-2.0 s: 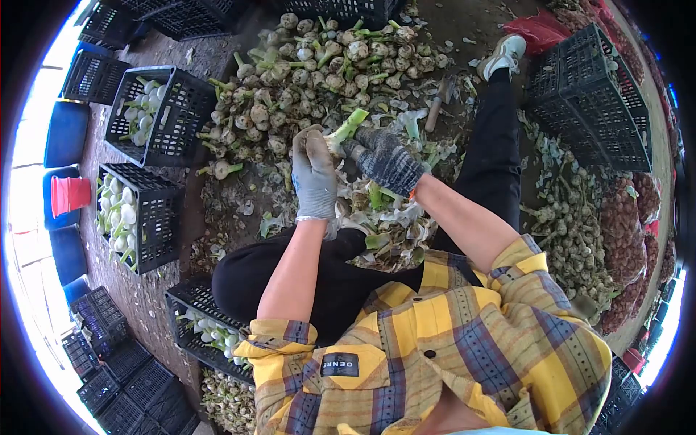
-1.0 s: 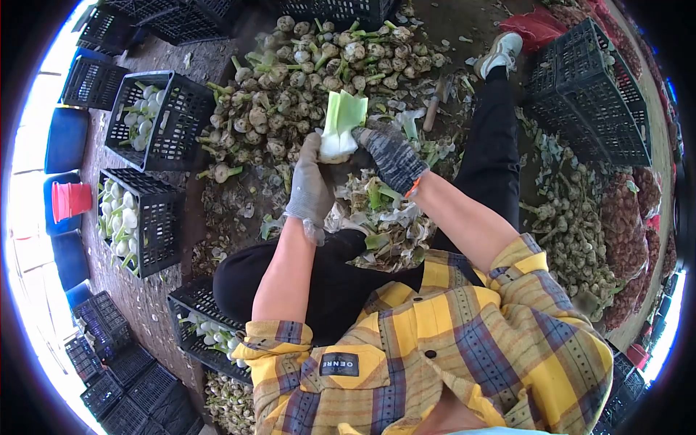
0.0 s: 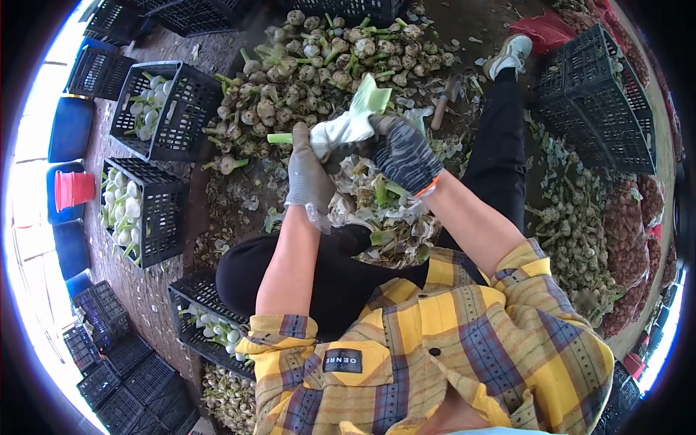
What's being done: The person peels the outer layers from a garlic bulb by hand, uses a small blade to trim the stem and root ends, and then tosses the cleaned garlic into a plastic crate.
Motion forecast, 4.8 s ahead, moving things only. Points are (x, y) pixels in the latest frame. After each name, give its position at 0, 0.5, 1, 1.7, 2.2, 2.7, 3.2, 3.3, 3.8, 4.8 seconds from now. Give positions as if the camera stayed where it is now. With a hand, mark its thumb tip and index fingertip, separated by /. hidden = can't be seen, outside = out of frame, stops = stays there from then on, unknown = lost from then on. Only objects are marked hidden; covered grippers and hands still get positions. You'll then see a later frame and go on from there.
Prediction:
garlic bulb with green stem: (320, 139) (310, 141) (340, 152) (336, 144) (328, 154) (316, 148) (308, 147) (305, 147) (306, 149) hidden
left hand: (304, 123)/(327, 127) (293, 125)/(315, 125) (322, 124)/(338, 128) (314, 127)/(327, 126) (312, 128)/(330, 128) (298, 132)/(315, 128) (287, 132)/(305, 129) (284, 135)/(302, 129) (286, 135)/(304, 132) (319, 63)/(336, 67)
right hand: (371, 120)/(357, 120) (390, 128)/(386, 117) (358, 138)/(351, 143) (365, 134)/(364, 124) (351, 135)/(340, 132) (368, 151)/(361, 142) (344, 196)/(339, 191) (350, 202)/(348, 195) (336, 208)/(327, 209) (400, 126)/(397, 117)

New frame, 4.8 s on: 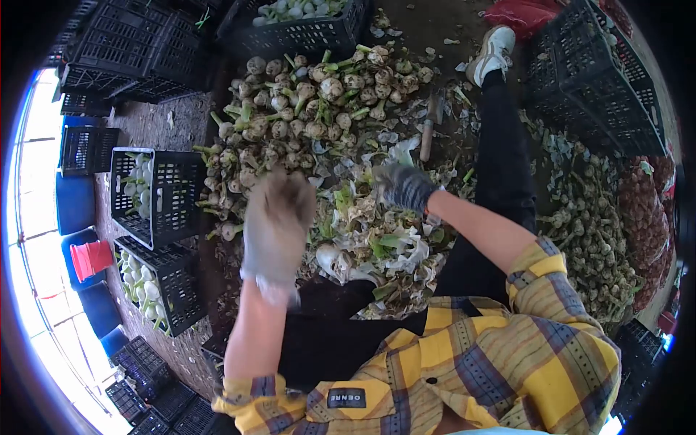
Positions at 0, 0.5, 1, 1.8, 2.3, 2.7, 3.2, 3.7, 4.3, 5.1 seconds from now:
small garlic bulb with green stem: hidden hidden hidden hidden hidden hidden (302, 161) (268, 169) (270, 178) (276, 181)
left hand: (262, 180)/(282, 176) (262, 218)/(287, 206) (263, 228)/(286, 216) (179, 252)/(189, 243) (159, 250)/(171, 235) (248, 184)/(255, 181) (285, 168)/(285, 165) (256, 172)/(260, 168) (260, 180)/(263, 178) (269, 176)/(277, 175)
right hand: (378, 189)/(375, 175) (316, 119)/(307, 111) (344, 120)/(345, 117) (455, 73)/(453, 51) (421, 143)/(427, 129) (354, 150)/(356, 143) (307, 154)/(318, 154) (268, 167)/(272, 169) (273, 178)/(279, 178) (284, 171)/(291, 171)

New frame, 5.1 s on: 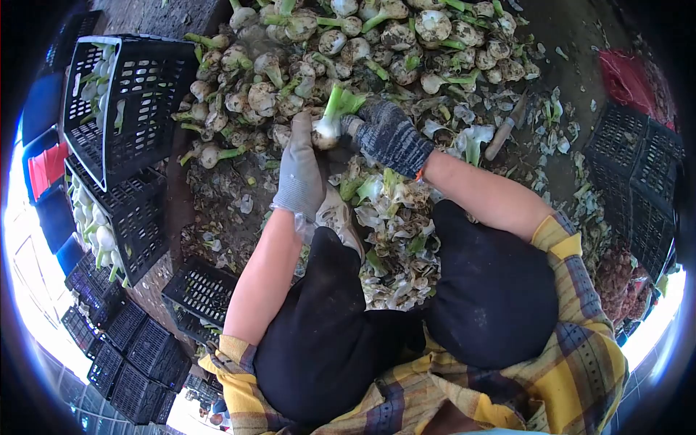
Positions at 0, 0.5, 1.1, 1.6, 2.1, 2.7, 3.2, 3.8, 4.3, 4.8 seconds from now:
small garlic bulb with green stem: (325, 132) (327, 130) (301, 148) (322, 153) (308, 144) (326, 156) (325, 158) (320, 141) (300, 146) (304, 145)
left hand: (319, 123)/(327, 120) (322, 121)/(322, 116) (274, 123)/(300, 121) (311, 132)/(318, 123) (287, 122)/(301, 116) (307, 132)/(315, 123) (309, 136)/(305, 119) (291, 124)/(306, 122) (274, 132)/(294, 124) (278, 130)/(299, 126)
right hand: (348, 123)/(352, 123) (352, 126)/(346, 121) (345, 141)/(346, 140) (335, 148)/(331, 149) (353, 123)/(358, 123) (336, 147)/(332, 153) (333, 155)/(339, 162) (358, 126)/(358, 125) (348, 165)/(351, 134) (342, 201)/(339, 184)

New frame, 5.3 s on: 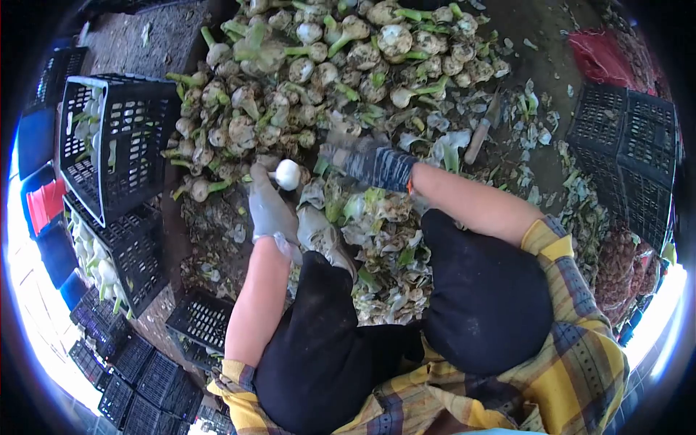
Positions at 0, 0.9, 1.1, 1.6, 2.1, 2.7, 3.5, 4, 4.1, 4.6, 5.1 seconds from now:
large garlic bulb with green stem: (383, 13) (383, 13) (385, 11) (309, 144) (308, 161) (311, 164) (318, 162) (317, 167) (313, 168) (291, 167) (282, 173)
left hand: (259, 163)/(279, 157) (292, 154)/(301, 146) (295, 155)/(302, 148) (274, 136)/(300, 129) (283, 147)/(287, 135) (285, 144)/(303, 145) (297, 153)/(317, 150) (299, 156)/(315, 152) (294, 155)/(317, 153) (269, 151)/(288, 153) (250, 155)/(273, 150)
right hand: (331, 157)/(333, 160) (417, 18)/outside (406, 23)/(417, 1) (338, 105)/(325, 95) (320, 147)/(318, 148) (332, 152)/(335, 148) (339, 153)/(342, 150) (343, 153)/(340, 152) (345, 151)/(340, 150) (350, 133)/(338, 131) (333, 193)/(340, 182)

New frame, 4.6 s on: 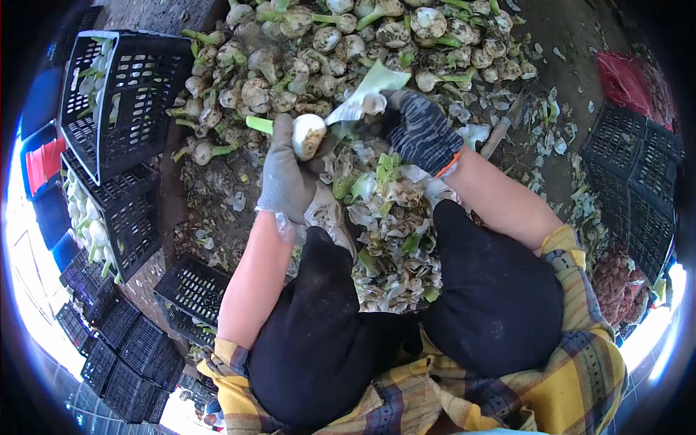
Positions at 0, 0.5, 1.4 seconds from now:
large garlic bulb with green stem: (307, 135) (296, 140) (332, 144)
left hand: (287, 114)/(306, 119) (266, 115)/(290, 113) (325, 123)/(323, 120)
right hand: (377, 106)/(364, 102) (348, 167)/(355, 157) (356, 138)/(348, 131)

